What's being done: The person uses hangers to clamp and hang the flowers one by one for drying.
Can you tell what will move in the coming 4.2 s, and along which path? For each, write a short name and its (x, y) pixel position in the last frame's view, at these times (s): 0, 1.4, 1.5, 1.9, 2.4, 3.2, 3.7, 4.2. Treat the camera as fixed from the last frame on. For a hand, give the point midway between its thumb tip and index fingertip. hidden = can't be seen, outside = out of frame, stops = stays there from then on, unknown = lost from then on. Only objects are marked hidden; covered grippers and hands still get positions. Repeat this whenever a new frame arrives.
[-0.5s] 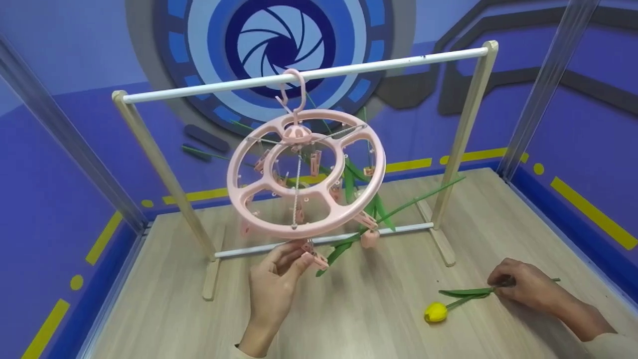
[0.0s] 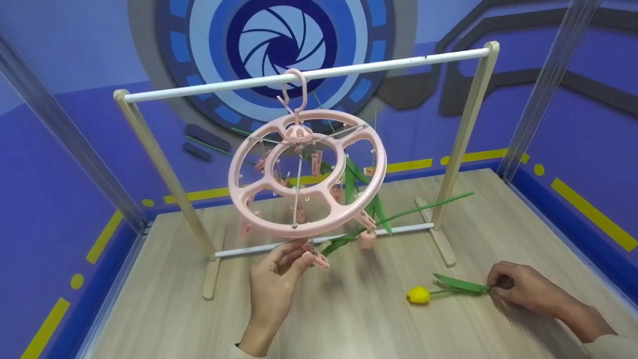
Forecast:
yellow tulip with green stem: (471, 289) (404, 271) (397, 270) (370, 267) (354, 263) (351, 258) (350, 259) (350, 249)
left hand: (314, 249) (321, 248) (322, 248) (328, 248) (333, 247) (337, 248) (336, 246) (321, 244)
right hand: (491, 293) (428, 271) (421, 270) (395, 264) (375, 260) (362, 261) (362, 261) (383, 244)

